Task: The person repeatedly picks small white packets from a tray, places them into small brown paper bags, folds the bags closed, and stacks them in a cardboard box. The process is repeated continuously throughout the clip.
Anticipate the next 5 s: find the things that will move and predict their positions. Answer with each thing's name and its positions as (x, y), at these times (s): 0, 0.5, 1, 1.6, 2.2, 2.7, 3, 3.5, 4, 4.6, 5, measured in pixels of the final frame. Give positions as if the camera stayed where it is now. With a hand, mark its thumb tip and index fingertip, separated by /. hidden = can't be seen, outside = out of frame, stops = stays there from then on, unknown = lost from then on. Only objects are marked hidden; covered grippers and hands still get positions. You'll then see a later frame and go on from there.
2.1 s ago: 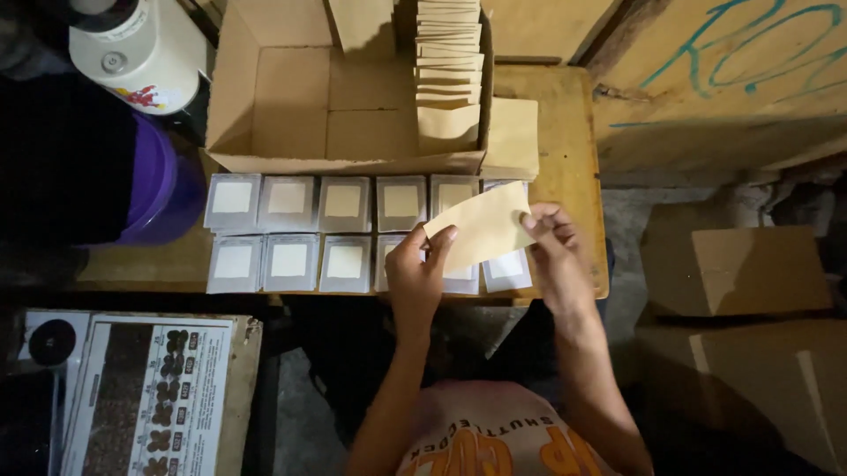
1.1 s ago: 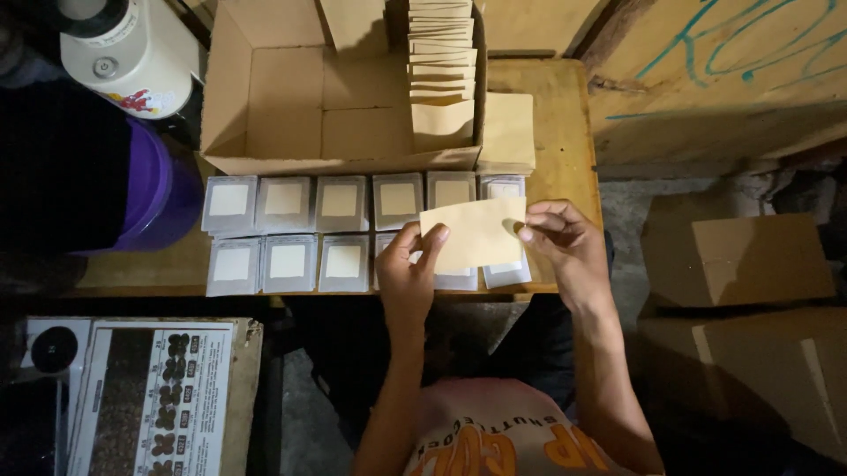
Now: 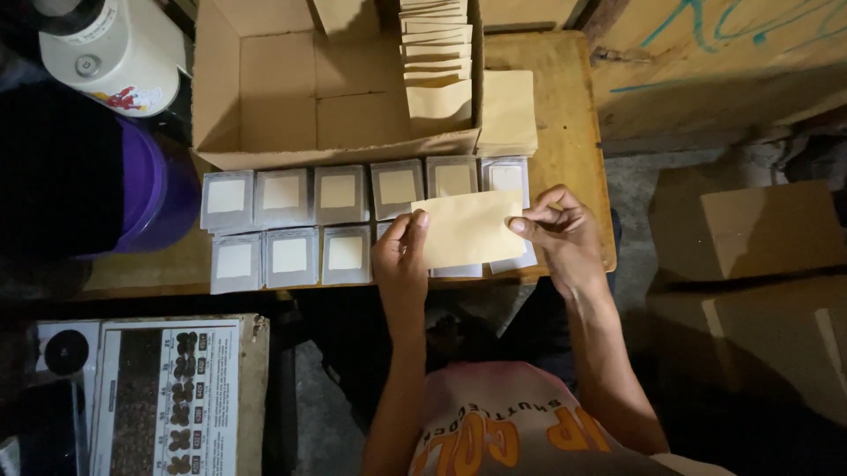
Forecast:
small brown paper bag: (467, 229) (469, 226) (473, 219) (482, 211) (479, 217) (488, 204) (485, 204) (452, 212) (454, 210) (429, 211) (418, 214)
small white packet: (512, 260) (512, 260) (512, 260) (512, 260) (512, 260) (512, 260) (512, 260) (512, 260) (512, 260) (512, 260) (508, 243)
left hand: (422, 220)/(434, 232) (423, 215)/(433, 231) (435, 220)/(435, 222) (446, 216)/(444, 217) (425, 218)/(428, 211) (437, 225)/(432, 210) (433, 223)/(428, 209) (456, 220)/(400, 172) (479, 226)/(404, 179) (444, 222)/(377, 187) (430, 221)/(366, 190)
right hand: (506, 225)/(534, 214) (502, 221)/(528, 212) (505, 216)/(511, 221) (514, 209)/(508, 215) (513, 223)/(504, 214) (529, 208)/(506, 198) (533, 206)/(512, 200) (478, 260)/(485, 254) (479, 265)/(478, 234) (526, 238)/(519, 233) (499, 265)/(540, 229)

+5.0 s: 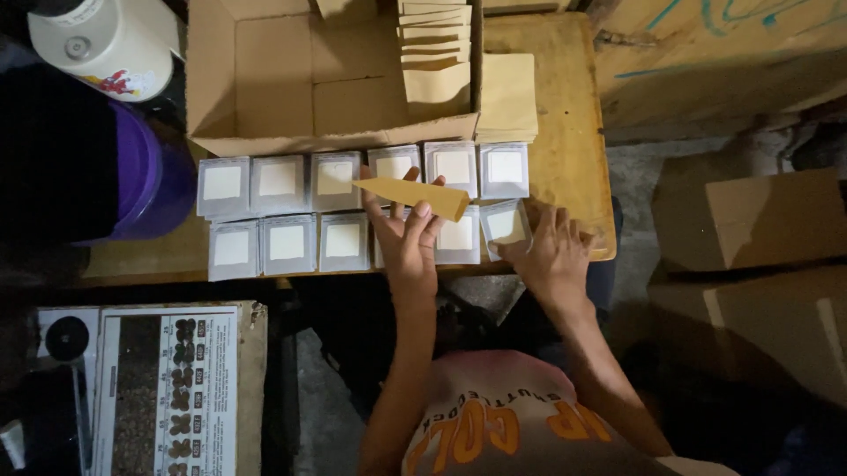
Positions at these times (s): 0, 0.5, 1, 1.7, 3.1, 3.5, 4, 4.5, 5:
small brown paper bag: (414, 197) (416, 197) (410, 200) (412, 202) (445, 206) (437, 218) (448, 210) (417, 180) outside
left hand: (426, 204)/(362, 173) (429, 205)/(362, 173) (421, 207)/(357, 176) (423, 209)/(360, 182) (418, 207)/(359, 186) (439, 222)/(425, 208) (420, 201)/(416, 192) (389, 165)/(392, 165) outside
right hand: (497, 251)/(539, 214) (513, 265)/(545, 226) (523, 252)/(532, 233) (494, 224)/(495, 219) (482, 215)/(495, 222) (461, 219)/(463, 218) (459, 184)/(491, 146) (459, 172)/(472, 153) outside

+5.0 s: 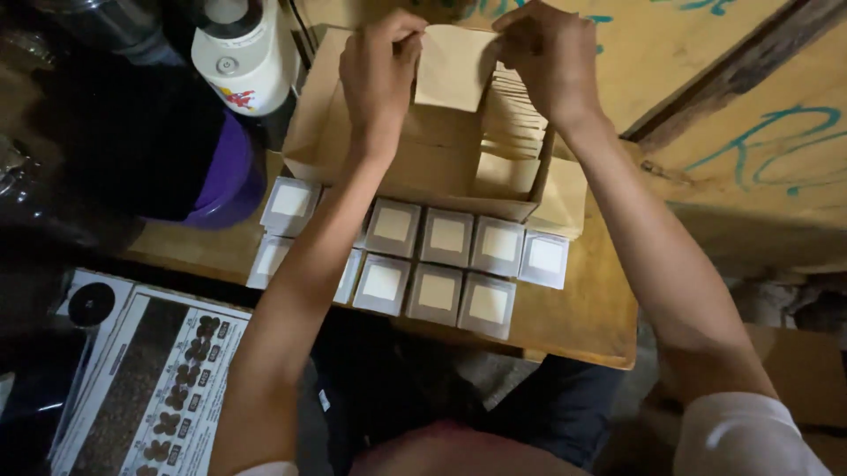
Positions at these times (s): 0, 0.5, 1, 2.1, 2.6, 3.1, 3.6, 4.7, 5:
small brown paper bag: (453, 67) (437, 60) (438, 61) (445, 63) (448, 76) stops
small brown paper bag: (562, 194) (562, 194) (562, 194) (562, 194) (562, 194) (565, 202) (629, 224) (515, 286) (517, 301)
left hand: (420, 42)/(424, 30) (407, 60)/(399, 62) (417, 65)/(415, 38) (413, 72)/(418, 35) (408, 69)/(391, 32) (448, 154)/(436, 107) (497, 265)/(505, 229) (479, 264)/(478, 264) (484, 294)/(485, 285)
right hand: (506, 43)/(499, 29) (471, 45)/(471, 42) (481, 49)/(460, 25) (610, 98)/(618, 97) (566, 197)/(591, 194) (578, 207)/(597, 202) (626, 231)/(632, 215) (552, 305)/(584, 285) (559, 308)/(590, 293)

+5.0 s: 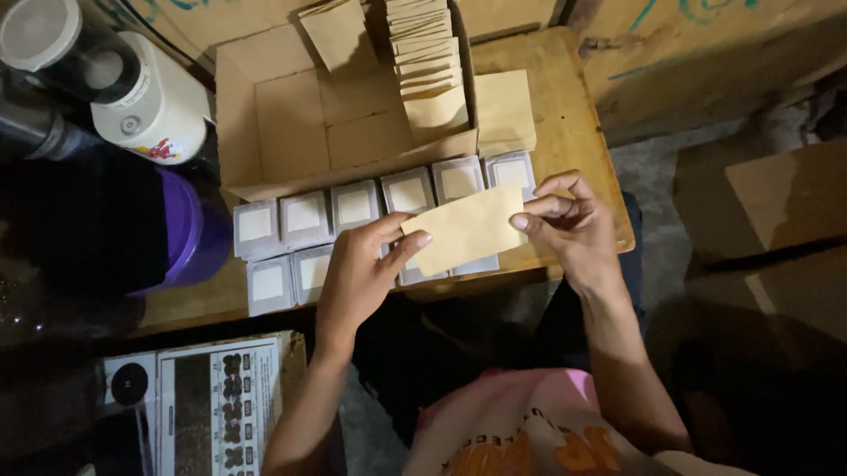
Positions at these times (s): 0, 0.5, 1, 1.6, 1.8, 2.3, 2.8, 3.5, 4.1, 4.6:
small brown paper bag: (466, 229) (447, 231) (436, 227) (443, 233) (445, 234) (471, 209) (442, 199) (409, 208) (369, 198) (367, 199)
left hand: (426, 235)/(428, 226) (413, 245)/(415, 238) (395, 225)/(398, 235) (404, 223)/(417, 214) (398, 229)/(412, 224) (419, 256)/(411, 218) (405, 209)/(378, 169) (429, 219)/(365, 176) (384, 202)/(324, 177) (380, 199)/(323, 178)
right hand: (514, 219)/(538, 193) (490, 228)/(508, 208) (489, 223)/(488, 219) (505, 234)/(488, 219) (508, 226)/(490, 209) (527, 200)/(506, 183) (489, 236)/(475, 208) (432, 256)/(423, 226) (506, 192)/(531, 167) (505, 210)/(536, 182)

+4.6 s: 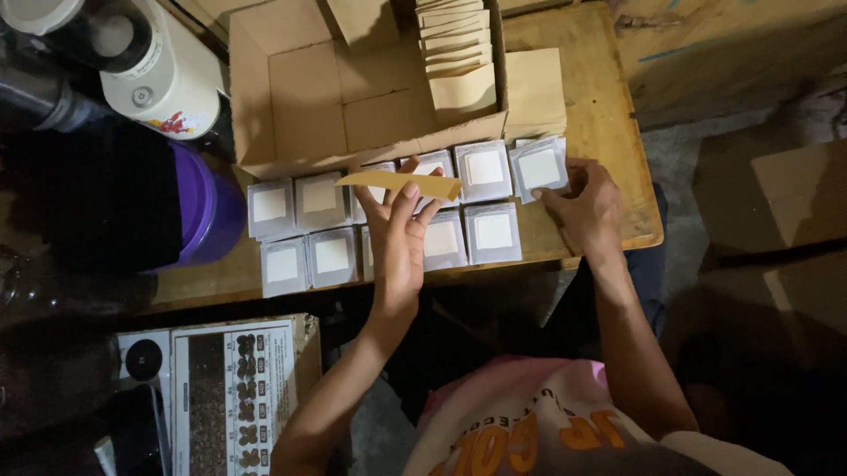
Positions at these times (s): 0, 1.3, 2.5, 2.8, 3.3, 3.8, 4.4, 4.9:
small brown paper bag: (404, 184) (409, 190) (448, 200) (444, 233) (452, 214) (444, 193) (338, 4) (351, 10)
small white packet: (540, 169) (493, 204) hidden hidden hidden hidden hidden hidden
left hand: (413, 184)/(349, 158) (422, 193)/(363, 169) (401, 192)/(344, 155) (452, 207)/(447, 197) (430, 201)/(426, 193) (406, 184)/(404, 174) outside (308, 17)/outside
right hand: (535, 197)/(569, 169) (482, 206)/(488, 198) (483, 192)/(479, 159) (464, 216)/(442, 180) (466, 188)/(479, 191) (464, 167)/(471, 152) outside outside

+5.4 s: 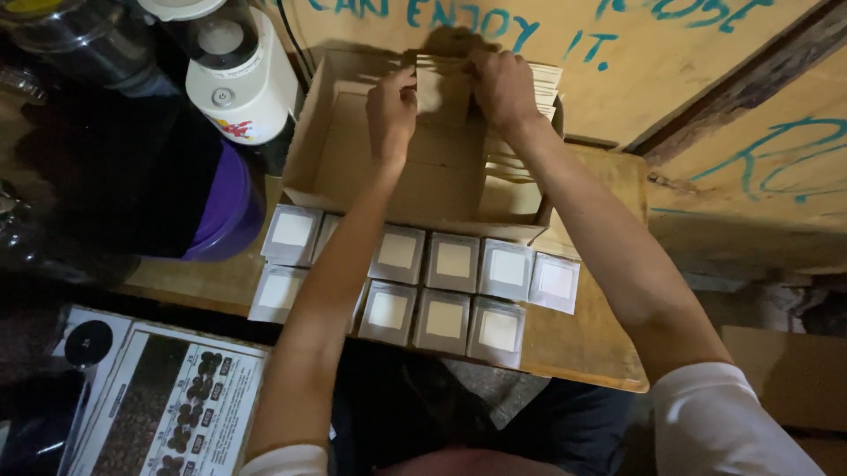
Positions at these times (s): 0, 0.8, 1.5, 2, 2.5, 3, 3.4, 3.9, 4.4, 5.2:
small brown paper bag: (555, 238) (555, 238) (555, 238) (555, 238) (593, 231) (665, 287) (573, 336) (542, 349) (526, 346) (523, 330)
left hand: (406, 91)/(411, 69) (408, 96)/(413, 70) (407, 96)/(401, 63) (402, 101)/(408, 103) (455, 195)/(453, 167) (515, 317)/(518, 288) (504, 311)/(483, 311) (480, 327)/(462, 323) (471, 329)/(456, 319) (473, 316)/(442, 320)
right hand: (474, 66)/(478, 72) (484, 56)/(476, 50) (509, 71)/(479, 48) (647, 148)/(636, 156) (590, 226)/(618, 224) (615, 267)/(637, 244) (565, 329)/(578, 304) (567, 332)/(596, 316) (550, 335)/(573, 323) (551, 322)/(551, 327)

